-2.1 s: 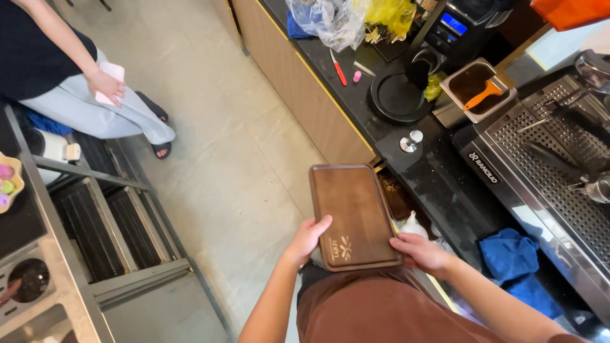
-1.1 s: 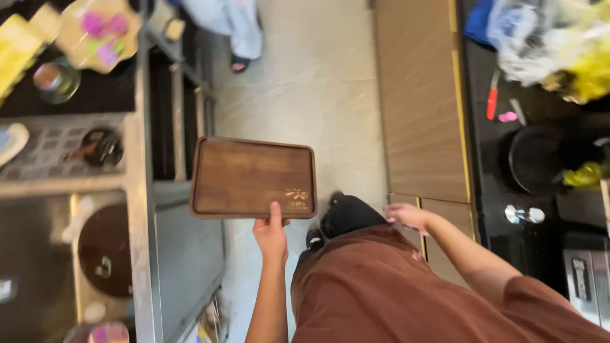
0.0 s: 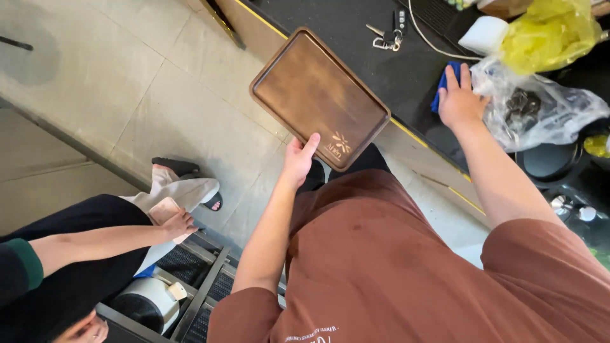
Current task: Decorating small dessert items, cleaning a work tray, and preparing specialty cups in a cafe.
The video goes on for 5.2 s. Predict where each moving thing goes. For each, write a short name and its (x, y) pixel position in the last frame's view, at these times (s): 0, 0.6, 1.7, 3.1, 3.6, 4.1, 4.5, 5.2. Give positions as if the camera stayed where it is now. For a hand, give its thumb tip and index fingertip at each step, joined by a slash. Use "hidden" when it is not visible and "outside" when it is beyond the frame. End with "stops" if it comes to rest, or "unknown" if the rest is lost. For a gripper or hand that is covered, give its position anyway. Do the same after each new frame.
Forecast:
brown wooden tray: (320, 99) (347, 68) hidden hidden hidden hidden hidden hidden
bunch of keys: (390, 34) (417, 27) hidden hidden hidden hidden hidden hidden
left hand: (316, 136)/(318, 131) (345, 100)/(347, 100) outside outside outside outside outside outside
right hand: (436, 90)/(445, 67) (422, 36)/(417, 26) (339, 228)/(330, 228) unknown

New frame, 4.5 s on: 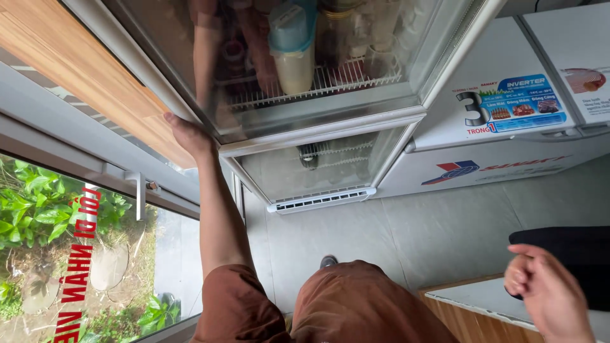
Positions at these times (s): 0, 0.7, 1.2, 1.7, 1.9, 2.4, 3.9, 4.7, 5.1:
purple-rimmed dessert cup on glass saucer: hidden hidden (238, 53) (236, 53) (234, 55) (242, 67) (316, 257) outside outside
purple-rimmed dessert cup on glass saucer: hidden hidden hidden hidden hidden outside (379, 294) outside outside
upper glass refrigerator door: (300, 57) (489, 146) (523, 162) (542, 174) stops
left hand: (166, 119)/(175, 104) (285, 200)/(291, 204) (233, 73)/(252, 83) (235, 69)/(251, 81) (232, 71)/(249, 80) (240, 92)/(255, 95) (312, 278)/(326, 276) outside outside
right hand: (537, 258)/(510, 251) (433, 287)/(404, 282) (537, 291)/(505, 300) (479, 301)/(453, 310) (392, 252)/(386, 265) outside/(373, 4) (407, 288)/(392, 288) outside outside

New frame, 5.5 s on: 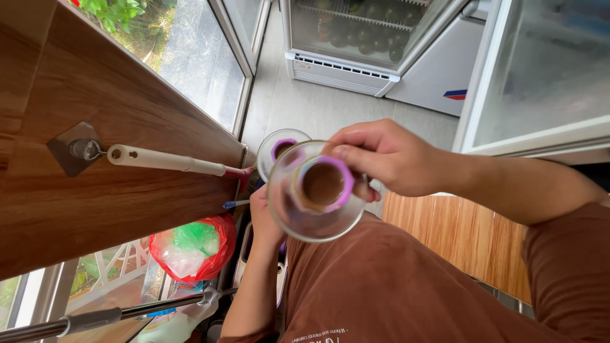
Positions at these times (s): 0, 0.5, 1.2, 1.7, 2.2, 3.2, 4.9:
purple-rimmed dessert cup on glass saucer: (284, 150) (270, 243) outside outside outside outside outside
purple-rimmed dessert cup on glass saucer: (319, 188) (215, 271) outside outside outside outside outside
upper glass refrigerator door: (543, 76) (380, 36) hidden hidden hidden hidden hidden
left hand: (286, 185)/(293, 183) (256, 210)/(253, 196) outside outside outside outside outside
right hand: (338, 151)/(322, 169) (204, 226)/(208, 243) outside outside outside outside unknown

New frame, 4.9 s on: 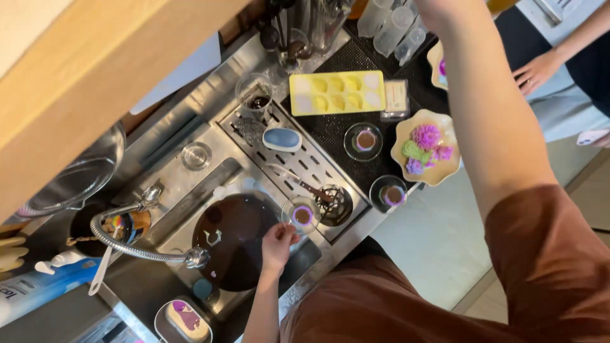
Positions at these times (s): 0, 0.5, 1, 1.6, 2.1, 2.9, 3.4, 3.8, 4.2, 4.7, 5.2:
purple-rimmed dessert cup on glass saucer: (302, 215) (298, 216) (297, 199) (312, 170) stops
red-handled scissors: hidden hidden hidden (464, 278) (457, 259) (467, 254) (455, 268) (407, 270) (415, 252) (429, 233) (421, 215)
left hand: (290, 227)/(292, 226) (289, 227)/(289, 223) (287, 209)/(289, 210) (302, 184)/(305, 184) (305, 180)/(306, 181) (321, 193)/(299, 185) (360, 212)/(350, 218) (406, 261)/(407, 260) (419, 255)/(415, 244) (393, 211)/(391, 206) (412, 193)/(411, 189)

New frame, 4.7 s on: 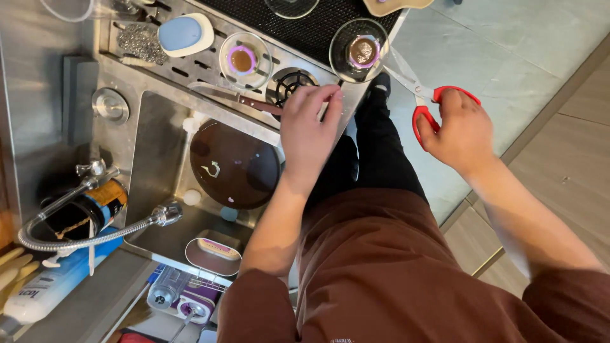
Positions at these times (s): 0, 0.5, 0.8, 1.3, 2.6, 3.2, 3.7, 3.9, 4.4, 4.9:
red-handled scissors: (426, 96) (410, 73) (404, 68) (405, 67) (406, 70) (406, 72) (408, 73) (409, 70) (404, 64) (404, 69)
left hand: (340, 95)/(335, 89) (374, 47)/(370, 42) (372, 40)/(370, 34) (381, 38)/(379, 32) (384, 37)/(379, 35) stops
right hand: (424, 114)/(440, 99) (410, 93)/(427, 78) (404, 89)/(422, 73) (402, 87)/(422, 72) (405, 89)/(432, 78) (405, 93)/(430, 81) (409, 91)/(432, 81) (409, 89)/(431, 76) (404, 82)/(427, 65) (406, 84)/(428, 74)

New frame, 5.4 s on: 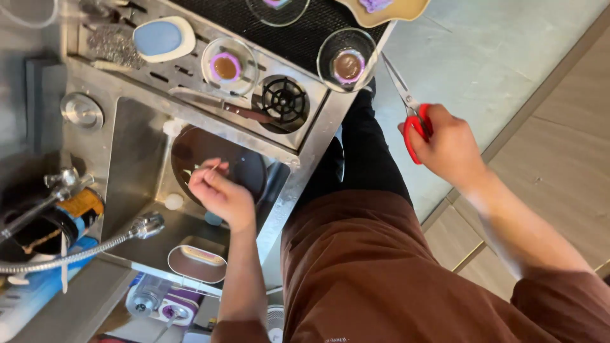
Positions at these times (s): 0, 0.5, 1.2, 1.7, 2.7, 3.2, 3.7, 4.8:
red-handled scissors: (412, 108) (386, 151) (371, 99) (367, 92) (372, 93) (402, 91) (352, 161) (253, 76)
left hand: (211, 170)/(210, 168) (181, 269)/(180, 269) (323, 93)/(317, 88) (342, 78)/(338, 75) (343, 80)/(343, 71) (255, 141)/(256, 137) (195, 273)/(176, 284) (238, 78)/(184, 50)
right hand: (405, 126)/(425, 121) (375, 166)/(395, 168) (364, 123)/(392, 103) (367, 111)/(386, 94) (374, 110)/(394, 98) (389, 109)/(408, 103) (346, 178)/(365, 174) (251, 99)/(270, 81)

